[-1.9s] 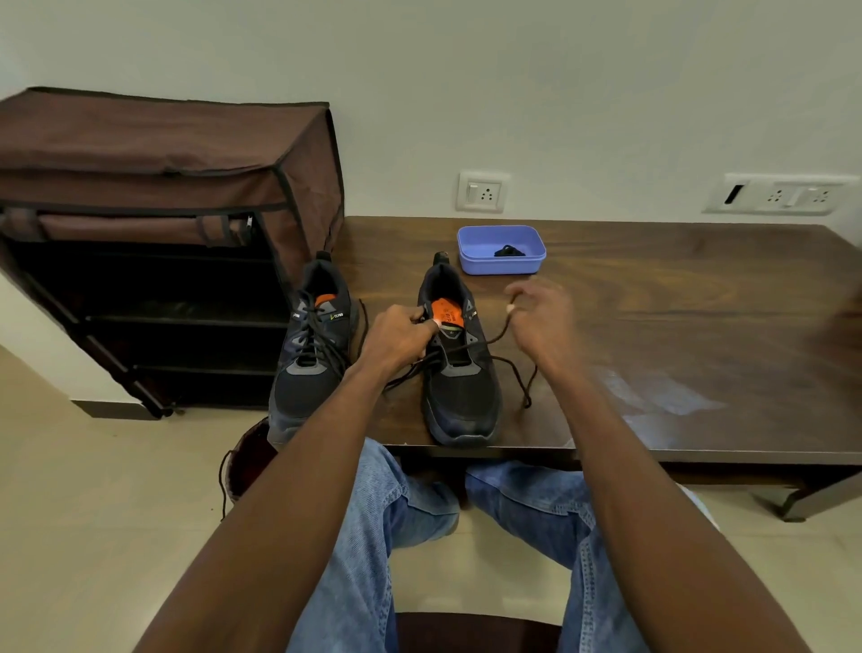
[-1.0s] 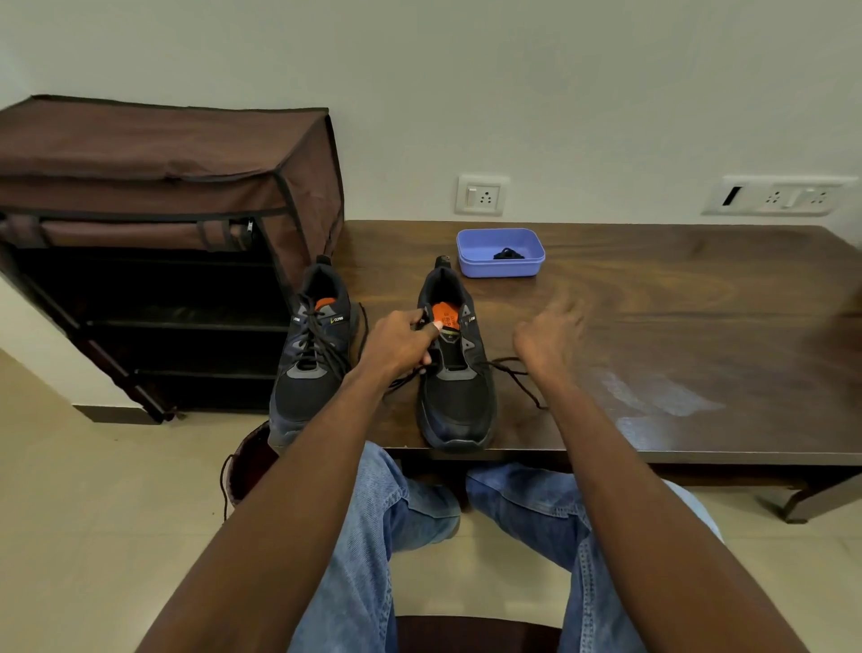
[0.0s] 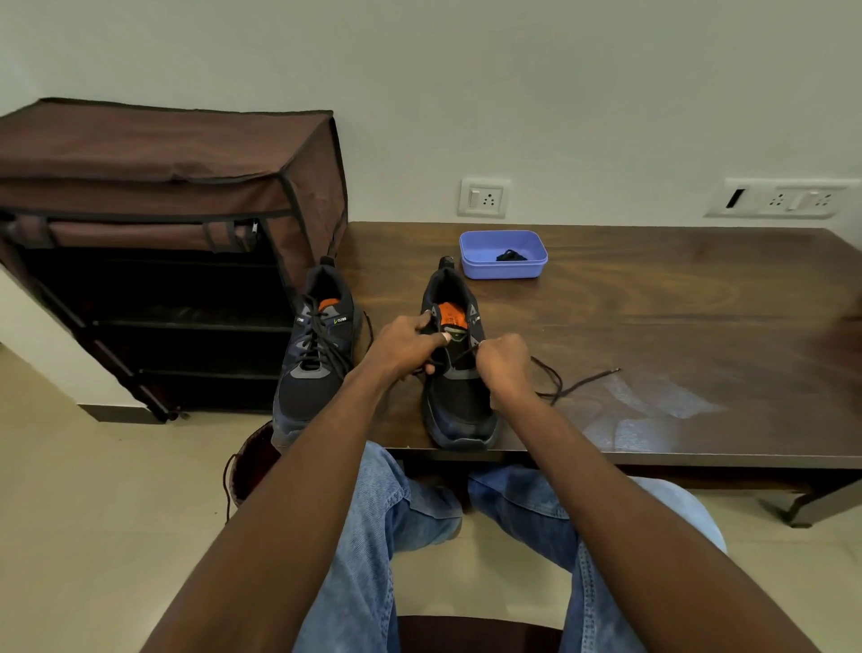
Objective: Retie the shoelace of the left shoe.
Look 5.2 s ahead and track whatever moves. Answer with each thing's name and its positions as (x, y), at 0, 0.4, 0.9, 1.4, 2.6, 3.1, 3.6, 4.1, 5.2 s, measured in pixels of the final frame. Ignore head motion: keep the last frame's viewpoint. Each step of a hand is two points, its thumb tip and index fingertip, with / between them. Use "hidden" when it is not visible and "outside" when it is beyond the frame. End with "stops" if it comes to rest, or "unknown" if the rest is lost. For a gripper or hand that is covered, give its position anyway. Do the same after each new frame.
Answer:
black shoelace: (541, 366) (534, 361) (493, 345) (537, 361) (509, 356) (537, 366) (516, 360) (537, 361) (524, 390)
right hand: (488, 352)/(476, 356) (453, 365)/(447, 355) (514, 341)/(507, 333) (462, 353)/(458, 358) (541, 324)/(529, 323) (457, 358)/(449, 361) (574, 319)/(565, 323) (466, 349)/(457, 349) (500, 363)/(499, 381)

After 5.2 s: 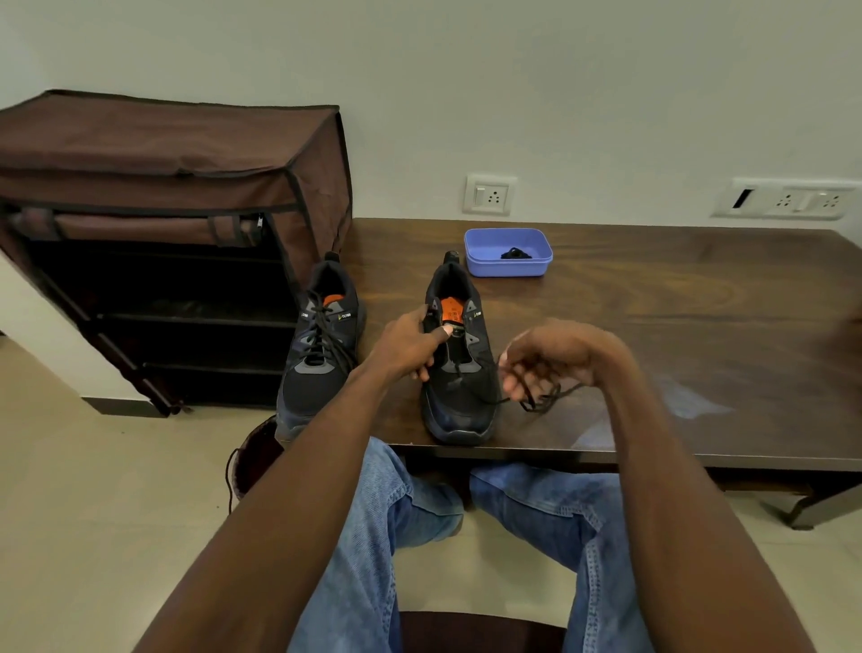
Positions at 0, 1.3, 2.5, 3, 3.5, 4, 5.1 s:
black shoelace: (528, 388) (405, 358) (422, 397) (411, 383) (422, 413) (422, 410) (396, 338)
left hand: (447, 326)/(440, 313) (368, 284)/(373, 286) (460, 339)/(446, 356) (421, 299)/(424, 315) (464, 343)/(453, 359) (456, 339)/(451, 354) (382, 274)/(398, 281)
right hand: (505, 360)/(503, 378) (473, 326)/(483, 342) (473, 327)/(482, 343) (474, 326)/(482, 338) (472, 326)/(482, 343) (471, 327)/(481, 343) (414, 348)/(422, 328)

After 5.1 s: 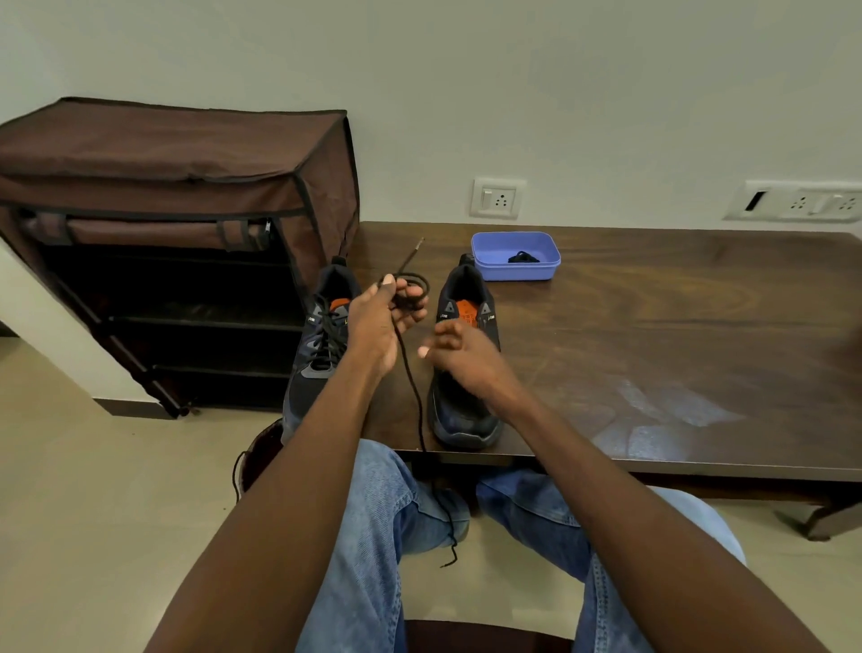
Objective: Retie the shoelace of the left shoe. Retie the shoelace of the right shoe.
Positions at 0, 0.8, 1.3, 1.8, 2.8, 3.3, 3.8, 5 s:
black shoelace: (403, 343) (456, 302) (416, 311) (465, 341) (393, 313) (213, 315) (218, 447) hidden
left hand: (389, 279)/(405, 286) (460, 319)/(461, 309) (354, 305)/(358, 299) (480, 375)/(481, 363) (399, 296)/(406, 299) (229, 327)/(227, 332) (252, 400)/(246, 402) (475, 247)/(463, 239)
right hand: (420, 354)/(429, 334) (480, 319)/(478, 319) (551, 319)/(532, 317) (466, 310)/(463, 292) (429, 295)/(430, 277) (304, 336)/(297, 340) (310, 342)/(298, 347) (533, 247)/(537, 249)

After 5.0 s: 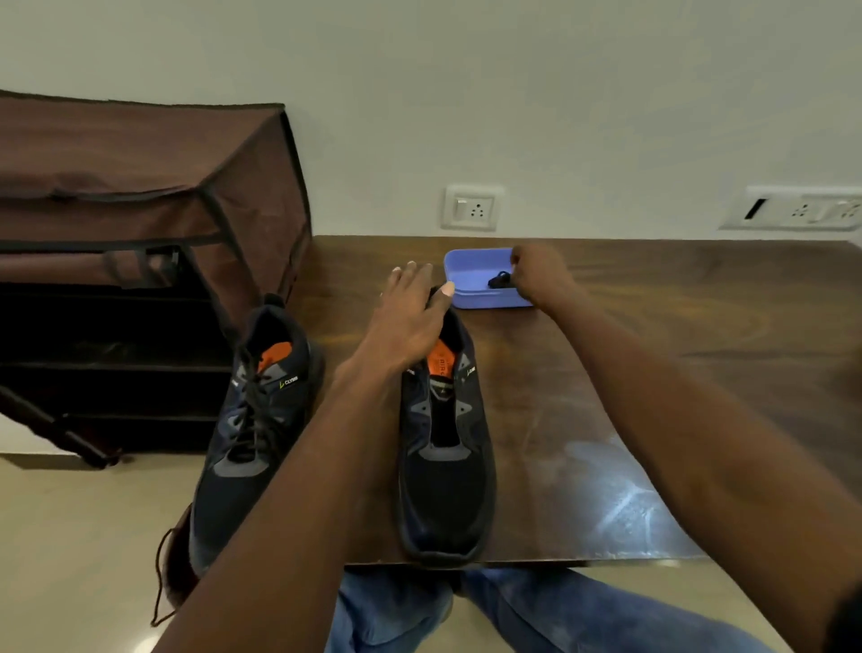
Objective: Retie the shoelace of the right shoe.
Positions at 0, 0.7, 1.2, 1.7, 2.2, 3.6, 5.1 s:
black shoelace: (502, 280) (488, 258) (515, 472) (467, 492) (448, 483) (457, 513) (446, 526)
left hand: (447, 285)/(432, 271) (432, 277)/(418, 257) (454, 360)/(462, 359) (470, 449)/(472, 439) (383, 374)/(390, 375) (447, 433)/(447, 439) (431, 433)/(433, 450)
right hand: (518, 273)/(523, 275) (507, 266)/(506, 266) (505, 457)/(473, 452) (475, 455)/(486, 435) (592, 398)/(575, 400) (487, 443)/(482, 456) (458, 421)/(476, 436)

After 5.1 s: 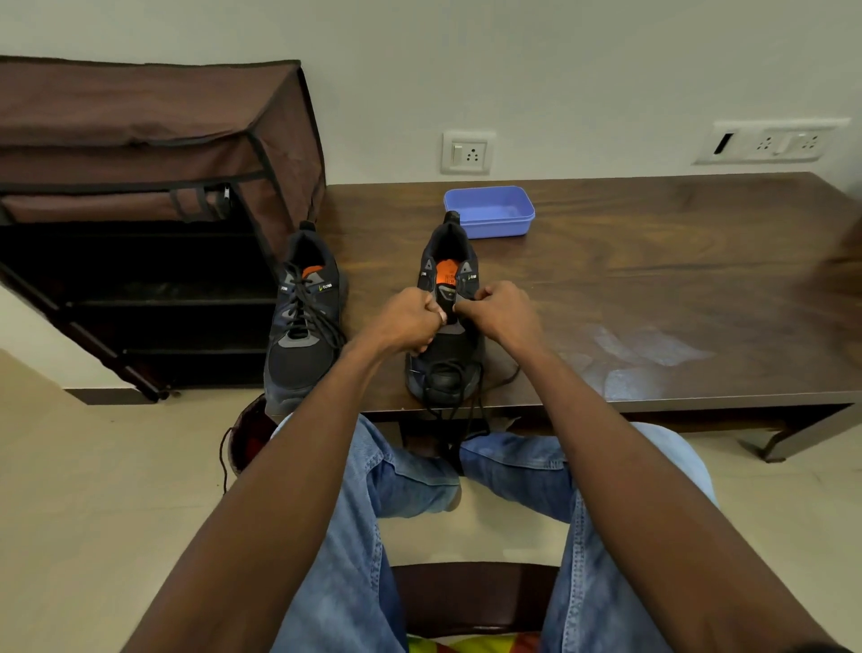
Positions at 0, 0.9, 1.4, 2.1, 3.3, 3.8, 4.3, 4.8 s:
black shoelace: (451, 384) (468, 413) (466, 412) (474, 414) (471, 408) (477, 411) (465, 415) (482, 422)
left hand: (438, 315)/(440, 324) (453, 324)/(430, 328) (440, 323)/(431, 331) (440, 319)/(433, 328) (429, 310)/(428, 316) (425, 396)/(424, 395) (463, 312)/(440, 328) (431, 470)/(418, 470)
right hand: (458, 305)/(472, 317) (471, 371)/(476, 373) (469, 379)/(472, 379) (475, 385)/(484, 386) (468, 353)/(480, 360) (444, 292)/(466, 294) stops

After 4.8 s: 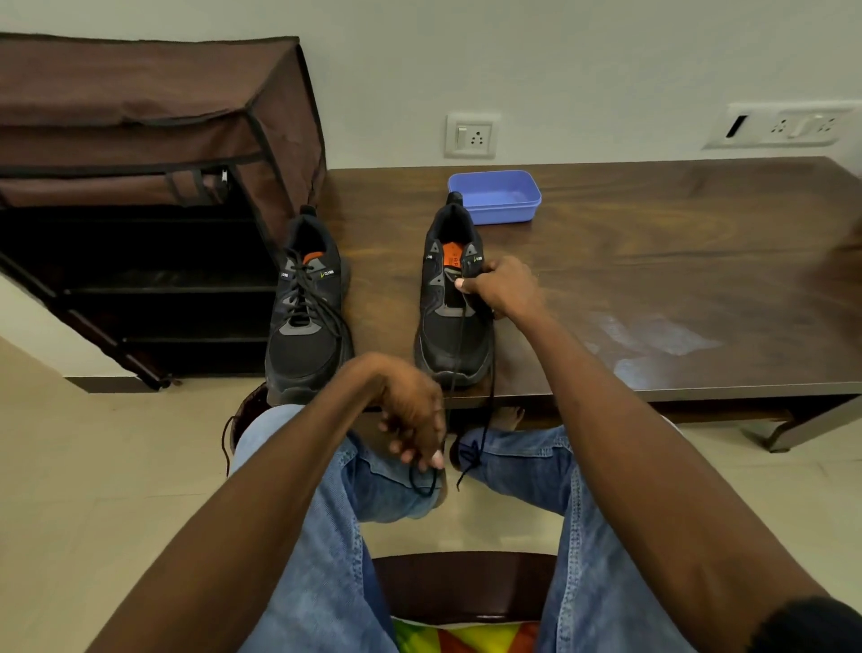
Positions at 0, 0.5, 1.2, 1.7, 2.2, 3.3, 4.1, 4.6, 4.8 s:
black shoelace: (488, 411) (472, 409) (474, 393) (466, 402) (474, 391) (448, 385) (457, 388) (463, 365) (457, 365)
left hand: (436, 459)/(423, 459) (466, 325)/(456, 335) (472, 322)/(449, 329) (475, 312)/(471, 322) (448, 279)/(452, 285) (439, 251)/(459, 259) (464, 294)/(479, 307) (423, 266)/(438, 273) (402, 267)/(414, 271)
right hand: (454, 281)/(468, 279) (457, 280)/(469, 283) (482, 341)/(492, 343) (477, 386)/(479, 396) (491, 437)/(496, 435) (497, 501)/(505, 498) (442, 411)/(431, 410) (483, 335)/(480, 337) (464, 399)/(449, 407)

